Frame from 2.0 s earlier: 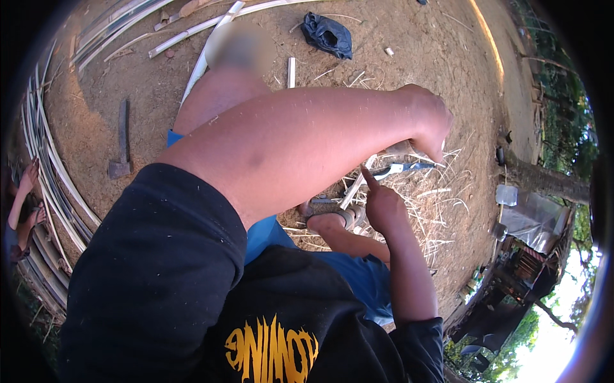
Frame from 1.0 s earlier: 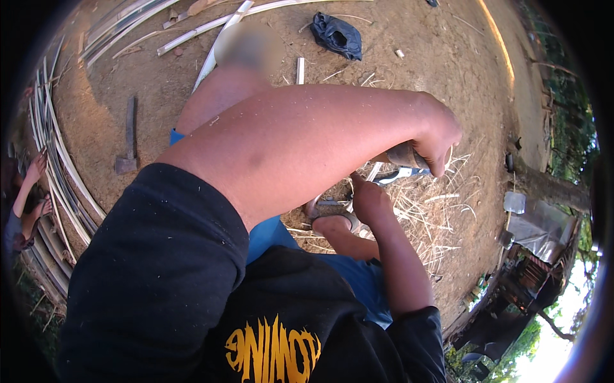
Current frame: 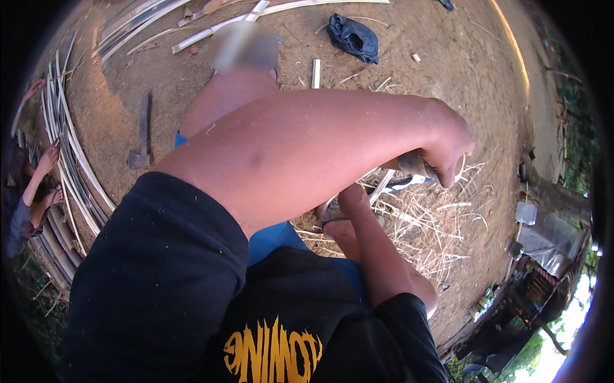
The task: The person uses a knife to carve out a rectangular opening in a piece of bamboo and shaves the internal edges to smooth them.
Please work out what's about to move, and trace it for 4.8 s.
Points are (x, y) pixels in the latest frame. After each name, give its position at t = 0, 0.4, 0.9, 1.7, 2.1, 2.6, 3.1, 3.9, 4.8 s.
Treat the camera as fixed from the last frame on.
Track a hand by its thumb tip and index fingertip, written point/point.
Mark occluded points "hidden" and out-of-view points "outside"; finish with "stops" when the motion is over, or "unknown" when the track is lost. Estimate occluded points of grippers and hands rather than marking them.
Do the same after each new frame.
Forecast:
bamboo tube with rectangular opening: (409, 163) (410, 161) (425, 165) (438, 180) (437, 183) (438, 188) (441, 192) (439, 189) (443, 196)
left hand: (438, 182)/(452, 156) (443, 181)/(461, 150) (455, 179)/(460, 132) (450, 192)/(464, 136) (450, 194)/(463, 140) (452, 200)/(466, 147) (454, 201)/(466, 148) (454, 201)/(467, 147) (459, 208)/(474, 158)
right hand: (346, 192)/(340, 168) (337, 196)/(333, 174) (364, 206)/(362, 184) (390, 214)/(388, 181) (378, 211)/(377, 180) (391, 215)/(390, 186) (377, 209)/(376, 189) (385, 210)/(382, 187) (384, 213)/(382, 193)

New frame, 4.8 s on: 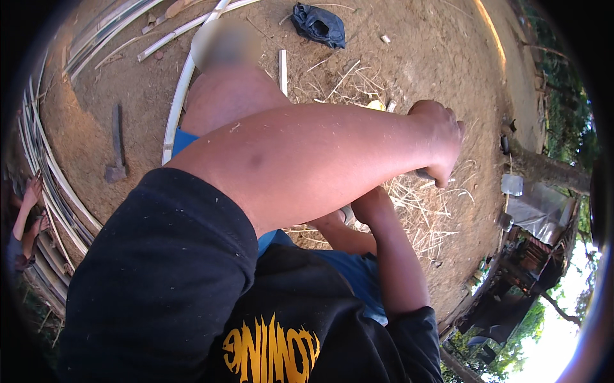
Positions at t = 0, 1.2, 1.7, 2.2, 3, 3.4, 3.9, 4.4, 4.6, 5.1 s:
bamboo tube with rectangular opening: (422, 173) (423, 171) (425, 172) (418, 172) (393, 141) (356, 122) (344, 112) (312, 117) (293, 140) (304, 190)
small carving knife: hidden hidden hidden hidden (312, 185) (323, 184) (325, 193) (308, 187) stops
left hand: (439, 184)/(451, 132) (439, 180)/(449, 128) (441, 179)/(450, 128) (440, 179)/(447, 127) (435, 153)/(434, 95) (426, 109)/(407, 58) (404, 79)/(379, 23) (312, 74)/(275, 26) (262, 117)/(236, 87) (276, 207)/(266, 197)
right hand: (364, 197)/(360, 177) (354, 186)/(349, 174) (342, 179)/(338, 170) (330, 175)/(325, 160) (321, 207)/(318, 183) (329, 203)/(328, 184) (328, 224)/(332, 196) (318, 223)/(316, 194) (319, 220)/(316, 192) (314, 220)/(316, 188)

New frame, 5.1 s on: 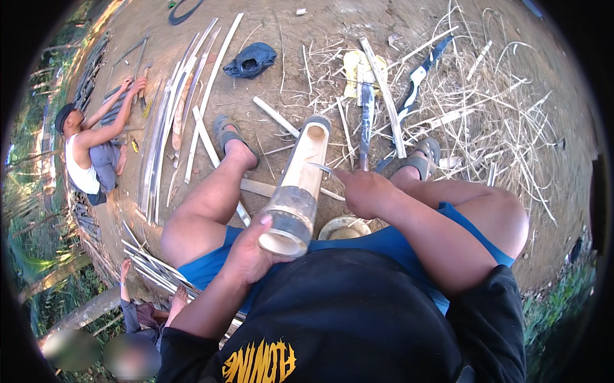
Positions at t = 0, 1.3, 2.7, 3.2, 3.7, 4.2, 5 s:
small carving knife: (331, 170) (333, 168) (332, 170) (332, 169) (330, 168) (327, 164) (328, 158)
left hand: (265, 214)/(285, 208) (286, 225)/(294, 202) (280, 221)/(295, 204) (279, 225)/(291, 203) (275, 227)/(287, 207) stops
right hand: (355, 196)/(340, 169) (361, 182)/(346, 169) (363, 187)/(348, 172) (357, 182)/(345, 170) (356, 181)/(343, 169) (353, 176)/(340, 164) (352, 170)/(339, 159)

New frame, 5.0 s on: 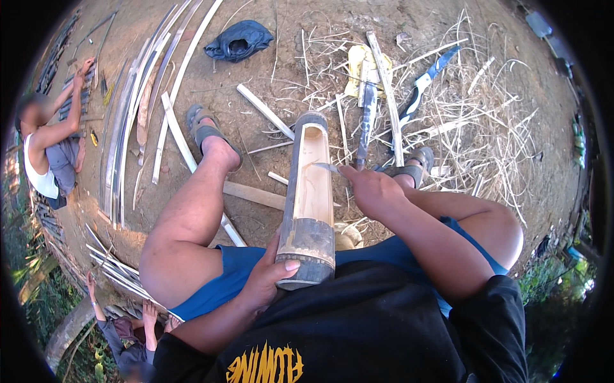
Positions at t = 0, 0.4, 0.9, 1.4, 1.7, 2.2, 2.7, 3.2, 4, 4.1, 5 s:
small carving knife: (334, 169) (332, 159) (330, 147) (335, 138) (336, 137) (336, 189) (332, 172) (330, 152) (336, 160) (339, 178) (335, 194)
left hand: (297, 263)/(295, 225) (300, 263)/(295, 224) (302, 264)/(296, 224) (299, 261)/(298, 225) (294, 261)/(295, 226) (295, 262)/(301, 226) (294, 260)/(303, 227) (292, 259)/(301, 231) (284, 257)/(300, 235) stops
right hand: (362, 185)/(345, 170) (358, 176)/(345, 163) (353, 161)/(344, 152) (350, 145)/(337, 138) (348, 145)/(334, 136) (368, 205)/(350, 186) (360, 187)/(345, 172) (354, 172)/(338, 151) (354, 173)/(342, 159) (359, 192)/(345, 176) (361, 209)/(347, 192)

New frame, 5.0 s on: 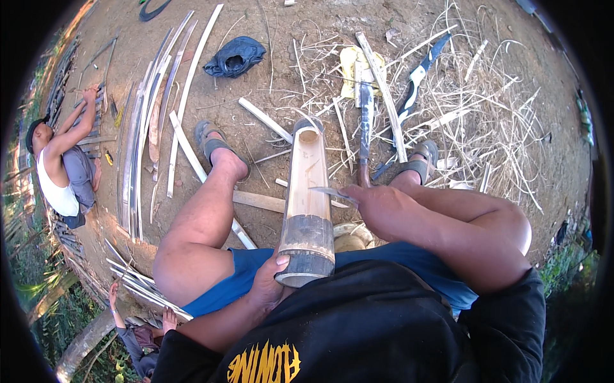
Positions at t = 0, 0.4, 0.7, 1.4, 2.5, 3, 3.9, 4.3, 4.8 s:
small carving knife: (335, 192) (333, 186) (329, 184) (327, 159) (322, 136) (339, 152) (340, 168) (343, 180) (346, 190)
left hand: (284, 258)/(304, 238) (284, 258)/(304, 238) (282, 258)/(305, 241) (281, 259)/(303, 242) (280, 260)/(300, 238) (301, 253)/(304, 221) (318, 247)/(309, 214) stops
right hand: (361, 205)/(347, 191) (357, 200)/(343, 184) (356, 197)/(340, 181) (355, 179)/(336, 157) (348, 140)/(329, 133) (359, 161)/(346, 150) (368, 176)/(353, 167) (376, 184)/(359, 177) (381, 195)/(361, 185)

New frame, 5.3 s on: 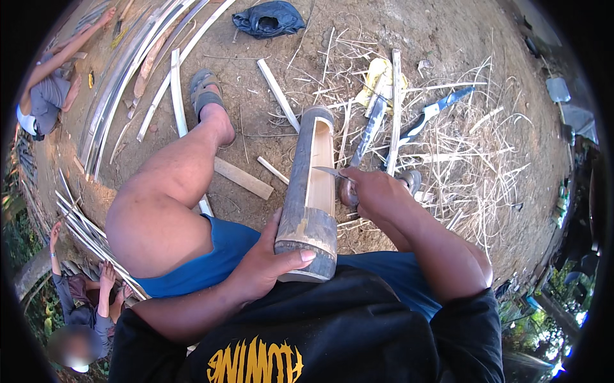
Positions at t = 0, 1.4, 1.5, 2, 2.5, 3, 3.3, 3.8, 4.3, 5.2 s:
small carving knife: (335, 171) (339, 150) (343, 166) (343, 171) (342, 162) (337, 147) (337, 136) (342, 180) (343, 171) (339, 139)
right hand: (360, 185)/(347, 174) (358, 164)/(347, 151) (366, 182)/(354, 167) (365, 191)/(354, 174) (365, 176)/(353, 163) (357, 160)/(345, 150) (354, 149)/(343, 138) (364, 194)/(359, 183) (363, 188)/(358, 172) (357, 150)/(347, 142)

